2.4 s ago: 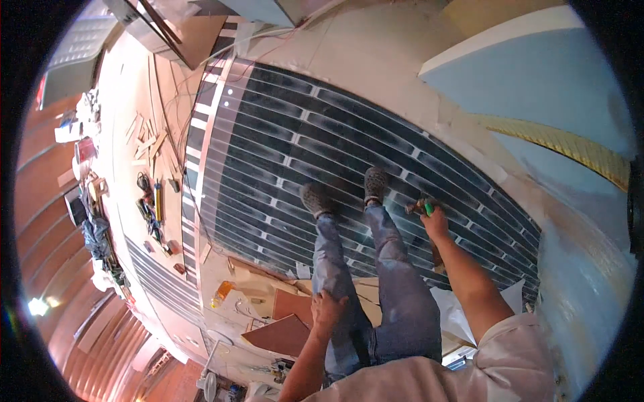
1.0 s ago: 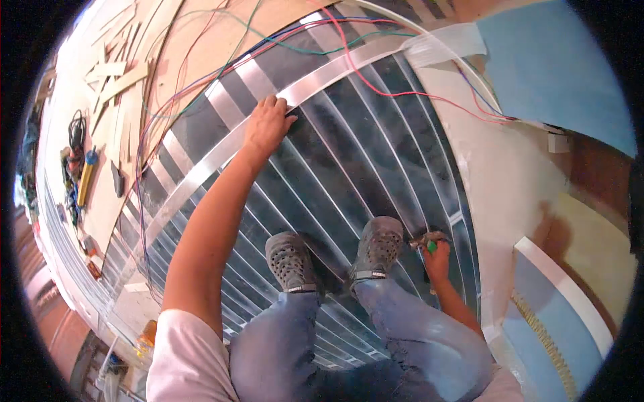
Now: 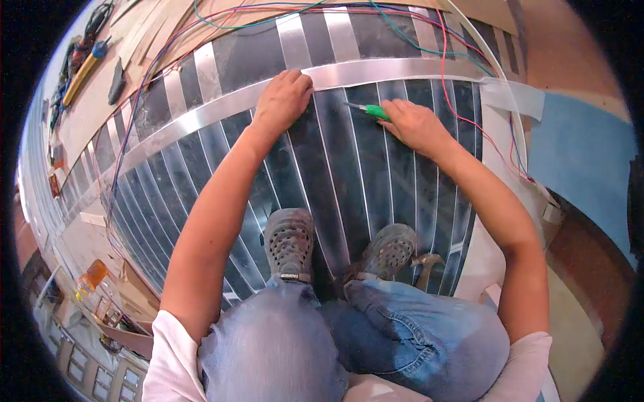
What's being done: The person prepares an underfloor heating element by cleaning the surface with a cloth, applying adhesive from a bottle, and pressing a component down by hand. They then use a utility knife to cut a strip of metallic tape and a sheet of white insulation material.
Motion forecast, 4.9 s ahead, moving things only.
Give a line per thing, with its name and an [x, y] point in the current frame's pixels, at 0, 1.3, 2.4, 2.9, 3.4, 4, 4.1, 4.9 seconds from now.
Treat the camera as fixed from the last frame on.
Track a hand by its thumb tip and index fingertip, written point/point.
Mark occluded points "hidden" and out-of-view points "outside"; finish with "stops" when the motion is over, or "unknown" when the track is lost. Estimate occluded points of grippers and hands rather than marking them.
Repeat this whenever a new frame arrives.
green utility knife: [376, 112] [405, 87] [482, 92] [495, 98] [470, 111] [337, 122] [310, 124] [291, 106]
long thin white foam strip: [397, 78] [388, 85] [405, 81] [403, 63] [391, 56] [403, 66] stops
short thin white foam strip: hidden hidden hidden hidden hidden [281, 101] [268, 105] [274, 103]
left hand: [310, 89]/[306, 86] [305, 93]/[302, 89] [350, 84]/[347, 78] [344, 49]/[336, 48] [326, 46]/[321, 33] [256, 106]/[253, 103] [237, 113]/[234, 111] [258, 112]/[259, 102]
right hand: [384, 125]/[388, 110] [416, 95]/[415, 82] [485, 102]/[486, 91] [498, 106]/[501, 98] [472, 119]/[476, 107] [354, 129]/[348, 110] [330, 130]/[323, 112] [308, 113]/[308, 101]

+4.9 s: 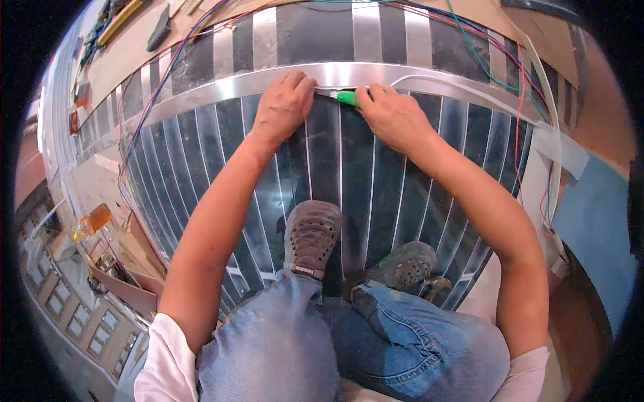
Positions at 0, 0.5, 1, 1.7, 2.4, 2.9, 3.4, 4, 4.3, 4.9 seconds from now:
green utility knife: [349, 97] [366, 97] [436, 109] [450, 169] stops
long thin white foam strip: [463, 86] [463, 86] [463, 86] [463, 86] [463, 86] [463, 86] [461, 78] [494, 63] [506, 72] [506, 72]
short thin white foam strip: [330, 88] [337, 87] [327, 78] [285, 27] [285, 27] hidden hidden hidden hidden hidden
left hand: [311, 93]/[315, 83] [309, 88]/[310, 84] [292, 74]/[288, 70] [418, 132]/[436, 107] [413, 125]/[429, 102] [421, 122]/[432, 102] [514, 122]/[520, 114] [507, 54]/[508, 52] [476, 113]/[494, 108] [468, 127]/[487, 114]
right hand: [365, 109]/[368, 96] [381, 106]/[386, 96] [445, 123]/[450, 109] [471, 132]/[486, 114] [490, 128]/[504, 114] [504, 137]/[511, 123] [501, 131]/[521, 129] [506, 134]/[523, 128] [508, 134]/[528, 130] [516, 127]/[533, 125]

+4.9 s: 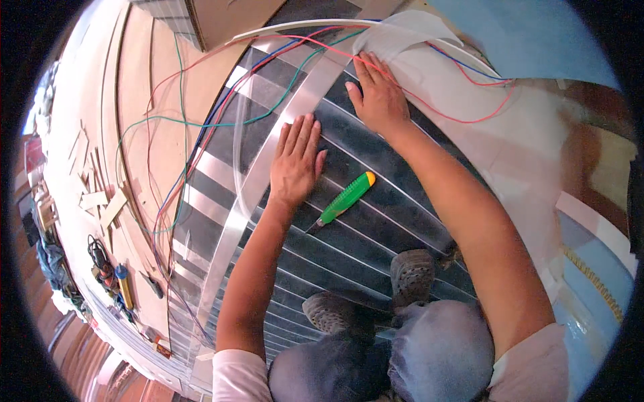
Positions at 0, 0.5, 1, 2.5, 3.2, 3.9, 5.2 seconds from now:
green utility knife: [344, 200] [344, 200] [344, 200] [335, 203] [349, 250] [352, 237] [367, 238]
left hand: [322, 152]/[317, 123] [301, 187]/[297, 159] [273, 225]/[256, 203] [278, 227]/[275, 220] [306, 332]/[304, 325] outside [261, 393]/[261, 375]
right hand: [351, 83]/[360, 54] [352, 86]/[361, 56] [356, 84]/[364, 57] [333, 228]/[329, 207] [359, 259]/[348, 250] [358, 249]/[352, 236] [370, 268]/[370, 258]

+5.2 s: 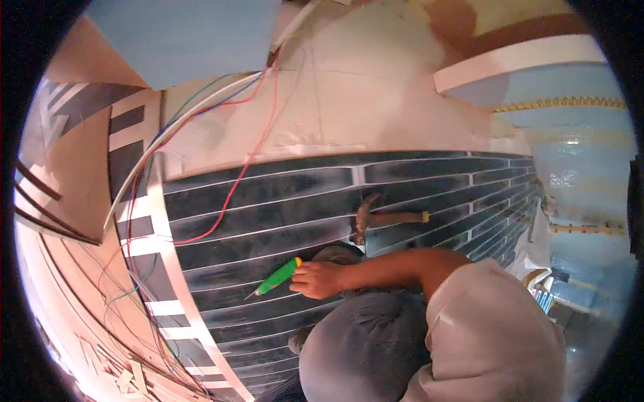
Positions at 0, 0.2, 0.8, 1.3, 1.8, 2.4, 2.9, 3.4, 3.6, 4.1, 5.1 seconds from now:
green utility knife: [277, 277] [277, 277] [277, 277] [263, 280] [380, 282] [467, 394] [517, 377] outside outside outside [502, 383]
right hand: [303, 292]/[295, 287] [307, 293]/[302, 288] [359, 320]/[360, 313] [282, 272]/[278, 264] [394, 295]/[393, 279] [471, 390]/[470, 389] [522, 383]/[515, 388] outside outside outside [508, 380]/[507, 381]

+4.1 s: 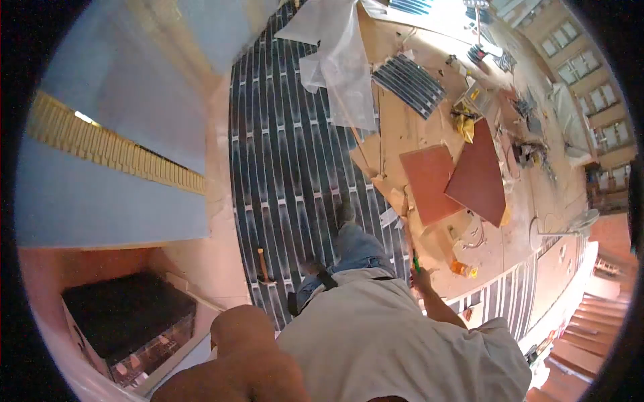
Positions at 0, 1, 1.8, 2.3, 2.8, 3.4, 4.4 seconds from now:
green utility knife: [417, 265] [413, 161] [345, 140] [347, 137] [357, 141] [358, 143] [376, 108]
large white foam sheet: [339, 55] [339, 55] [339, 55] [339, 55] [339, 55] [343, 110] [342, 79]
right hand: [406, 268]/[405, 272] [406, 162]/[407, 163] [346, 136]/[348, 138] [347, 135]/[347, 132] [351, 136]/[351, 137] [352, 137]/[354, 138] [371, 102]/[368, 103]

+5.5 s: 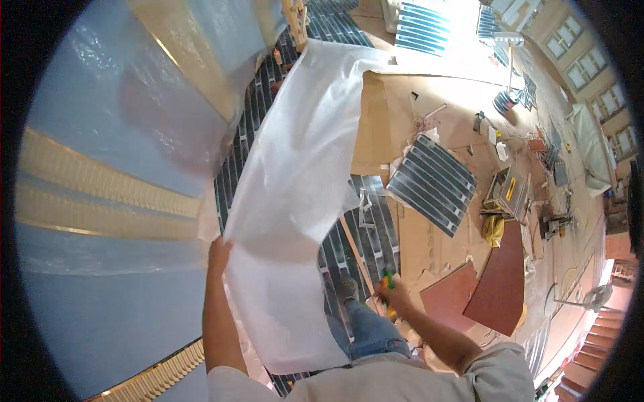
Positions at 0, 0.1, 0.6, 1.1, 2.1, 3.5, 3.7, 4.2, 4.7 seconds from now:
green utility knife: [389, 284] [403, 263] [335, 196] [272, 112] [283, 76] outside [363, 11] [291, 60] [304, 18]
large white foam sheet: [292, 196] [280, 191] [264, 166] [282, 96] [318, 62] [314, 13] [314, 34] [316, 37] [320, 31]
left hand: [233, 240]/[229, 238] [201, 237]/[194, 232] [191, 247]/[189, 247] [230, 281]/[228, 286] [287, 121]/[273, 133] [178, 99]/[171, 111] [176, 89]/[173, 94] [169, 107]/[152, 119] [301, 25]/[294, 31]
right hand: [377, 286]/[376, 287] [383, 264]/[382, 265] [328, 200]/[332, 201] [275, 118]/[276, 114] [280, 81]/[286, 79] outside [355, 14]/[353, 14] [294, 59]/[289, 60] [303, 18]/[304, 22]

